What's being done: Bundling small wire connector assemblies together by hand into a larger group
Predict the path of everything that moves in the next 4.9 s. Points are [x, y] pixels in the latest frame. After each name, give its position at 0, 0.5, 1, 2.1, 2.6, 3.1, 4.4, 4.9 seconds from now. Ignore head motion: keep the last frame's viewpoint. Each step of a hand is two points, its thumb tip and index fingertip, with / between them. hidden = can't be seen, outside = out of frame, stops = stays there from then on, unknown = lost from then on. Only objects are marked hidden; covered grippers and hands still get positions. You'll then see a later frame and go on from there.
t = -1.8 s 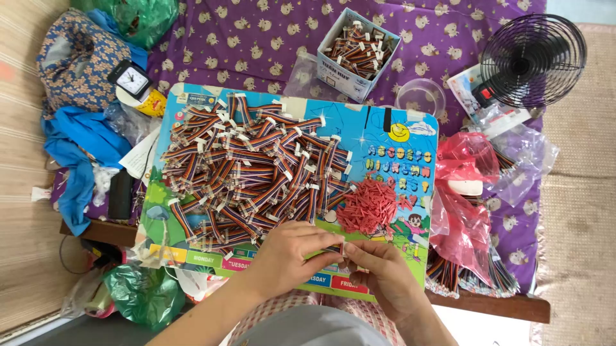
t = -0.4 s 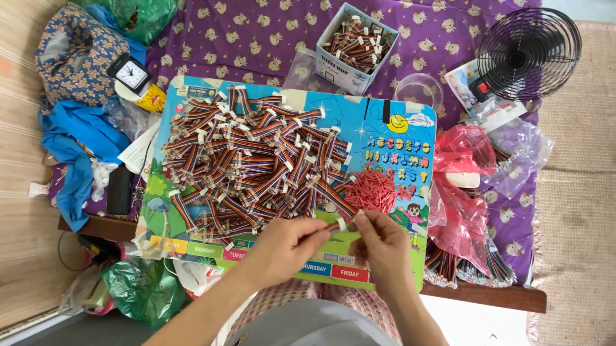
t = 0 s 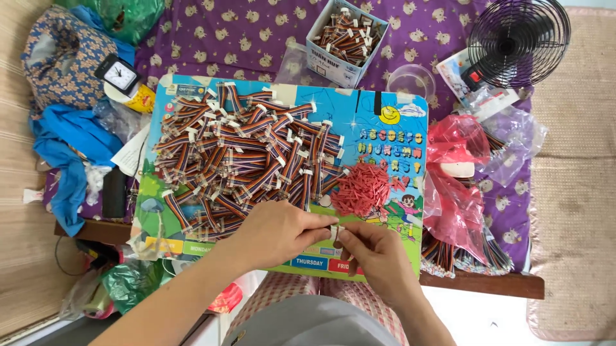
striped ribbon cable with white connector: [323, 232] [325, 245] [335, 241] [336, 241] [338, 237] hidden hidden hidden
striped ribbon cable with white connector: hidden hidden [267, 181] [334, 209] [336, 210] [344, 220] [336, 235] [341, 239]
left hand: [327, 233]/[335, 222] [333, 247]/[334, 249] [268, 183]/[271, 190] [343, 218]/[332, 206] [338, 219]/[333, 214] [347, 226]/[347, 220] [336, 239]/[358, 218] [349, 239]/[353, 232]
right hand: [340, 233]/[333, 242] [334, 246]/[328, 255] [356, 231]/[354, 225] [354, 233]/[348, 233] [352, 227]/[350, 227] [355, 227]/[344, 232] [355, 234]/[350, 238] [352, 241]/[344, 250]

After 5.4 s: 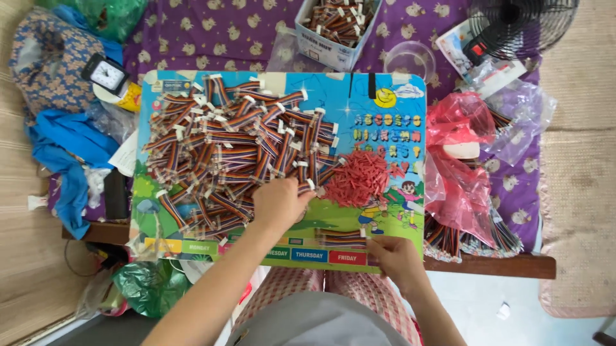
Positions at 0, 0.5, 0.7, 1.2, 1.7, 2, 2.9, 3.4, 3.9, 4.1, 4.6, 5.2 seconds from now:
striped ribbon cable with white connector: [300, 189] [321, 241] [324, 203] [320, 196] [327, 221] [325, 226] [333, 234] [341, 234] [340, 234] [340, 234] [340, 234] hidden
striped ribbon cable with white connector: hidden hidden hidden hidden hidden hidden hidden [312, 171] [306, 195] [334, 191] [373, 199] hidden
striped ribbon cable with white connector: hidden hidden hidden hidden hidden hidden hidden hidden hidden [299, 186] [327, 203] [332, 210]
left hand: [317, 194]/[293, 200] [324, 251]/[311, 245] [331, 209]/[321, 213] [326, 208]/[327, 202] [336, 226]/[340, 212] [332, 230]/[344, 213] [338, 219]/[336, 210] [322, 181]/[311, 182] [310, 202]/[311, 196] [302, 194]/[308, 185] [327, 210]/[321, 206] [351, 221]/[352, 211]
right hand: [368, 243]/[361, 247] [347, 229]/[341, 222] [354, 226]/[347, 226] [356, 222]/[350, 210] [346, 223]/[348, 208] [346, 226]/[335, 226] [356, 234]/[351, 245] [366, 221]/[367, 225] [345, 190]/[347, 180] [354, 187]/[353, 184] [400, 203]/[398, 197] [355, 214]/[351, 212]

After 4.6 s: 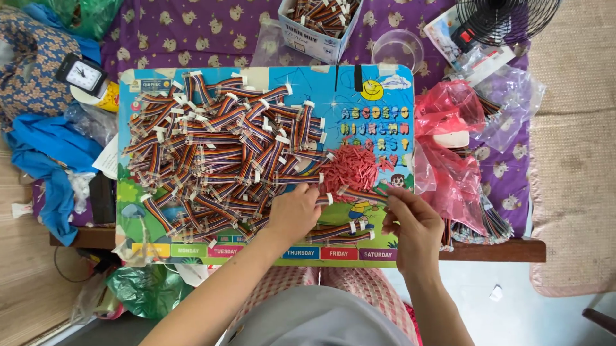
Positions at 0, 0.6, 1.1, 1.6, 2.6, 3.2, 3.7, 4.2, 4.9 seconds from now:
striped ribbon cable with white connector: [320, 200] [323, 208] [321, 218] [316, 224] [335, 232] hidden hidden hidden hidden
striped ribbon cable with white connector: hidden hidden hidden hidden [320, 206] [317, 200] [318, 216] [317, 221] [323, 225]
left hand: [319, 207]/[313, 203] [341, 220]/[342, 209] [330, 224]/[340, 209] [332, 244]/[342, 213] [323, 210]/[324, 208] [326, 205]/[322, 207] [333, 223]/[337, 211] [325, 228]/[335, 206] [332, 229]/[339, 216]
right hand: [391, 199]/[389, 193] [346, 212]/[342, 210] [346, 218]/[342, 212] [344, 224]/[335, 228] [339, 214]/[342, 199] [347, 221]/[344, 214] [339, 213]/[331, 215] [340, 219]/[330, 226] [337, 225]/[328, 232]

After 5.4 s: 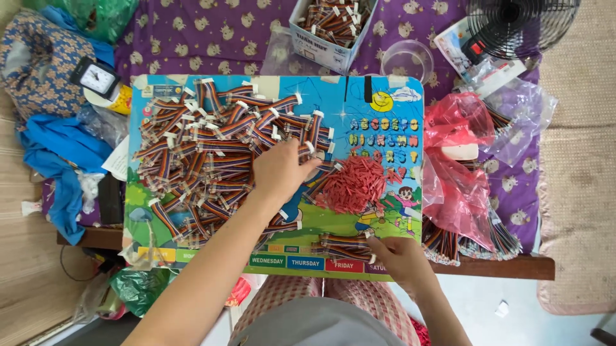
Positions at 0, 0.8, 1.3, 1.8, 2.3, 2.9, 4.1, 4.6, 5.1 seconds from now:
striped ribbon cable with white connector: [301, 152] [312, 205] [321, 203] [322, 221] [323, 233] [318, 237] [347, 237] stops
striped ribbon cable with white connector: hidden hidden hidden hidden hidden hidden [316, 165] [328, 166] [328, 186]
left hand: [324, 162]/[297, 162] [313, 211]/[317, 207] [330, 210]/[331, 211] [333, 229]/[338, 212] [326, 236]/[345, 217] [323, 243]/[343, 223] [322, 171]/[323, 159] [330, 172]/[325, 167] [321, 188]/[322, 185]
right hand: [368, 237]/[381, 266] [357, 232]/[352, 226] [339, 222]/[338, 217] [341, 227]/[339, 217] [346, 230]/[334, 232] [346, 233]/[335, 236] [367, 241]/[379, 261] [368, 209]/[364, 207] [352, 179]/[352, 177]

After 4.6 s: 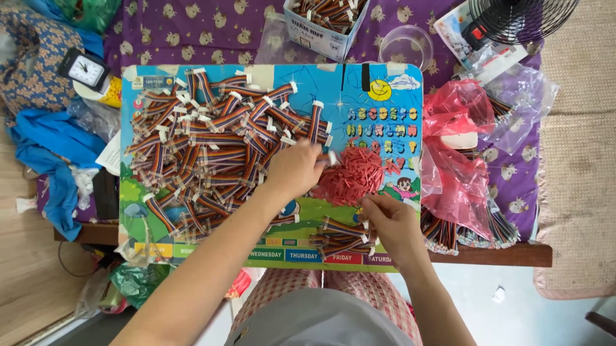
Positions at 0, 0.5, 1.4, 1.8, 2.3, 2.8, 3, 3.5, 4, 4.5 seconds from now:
striped ribbon cable with white connector: [322, 160] [322, 180] [313, 193] [308, 206] [310, 216] [318, 224] [316, 223] [341, 231] hidden hidden
striped ribbon cable with white connector: hidden hidden hidden hidden hidden hidden hidden [290, 218] [319, 200] [326, 215]
left hand: [324, 166]/[319, 160] [315, 182]/[316, 180] [323, 202]/[322, 202] [319, 215]/[325, 204] [324, 220]/[334, 206] [327, 228]/[334, 214] [325, 227]/[331, 214] [286, 219]/[294, 218] [312, 204]/[312, 200] [332, 219]/[343, 211]
right hand: [363, 203]/[359, 201] [346, 173]/[346, 171] [330, 207]/[331, 204] [335, 211]/[332, 202] [335, 215]/[323, 216] [331, 224]/[322, 228] [329, 225]/[319, 229] [341, 227]/[346, 217] [339, 234]/[335, 223] [341, 215]/[339, 211]

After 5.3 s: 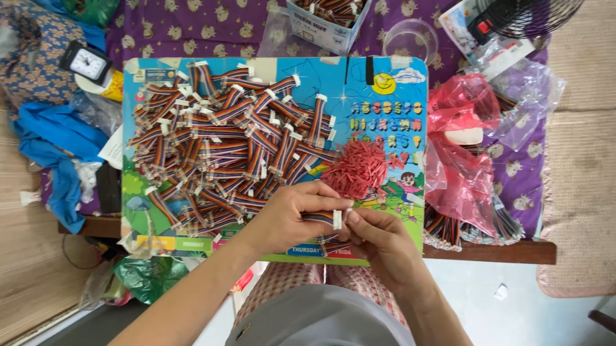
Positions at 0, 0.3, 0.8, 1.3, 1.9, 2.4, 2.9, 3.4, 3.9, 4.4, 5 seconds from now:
striped ribbon cable with white connector: [321, 218] [329, 220] [342, 225] hidden hidden hidden hidden hidden hidden hidden hidden
striped ribbon cable with white connector: hidden hidden [287, 167] [287, 193] [328, 194] [324, 197] [322, 202] [320, 218] [312, 220] [326, 229] [342, 224]
left hand: [329, 231]/[350, 206] [338, 226]/[349, 209] [304, 175]/[284, 168] [299, 207]/[295, 213] [319, 187]/[322, 192] [318, 185]/[315, 192] [340, 208]/[347, 201] [320, 224]/[344, 201] [324, 239]/[342, 210] [336, 234]/[342, 222] [299, 166]/[301, 161]
right hand: [349, 217]/[341, 231] [346, 221]/[340, 236] [356, 226]/[357, 244] [332, 193]/[333, 180] [344, 229]/[343, 227] [349, 222]/[343, 222] [343, 206]/[342, 207] [342, 214]/[337, 230] [346, 222]/[336, 232] [336, 231]/[328, 240] [365, 207]/[364, 194]

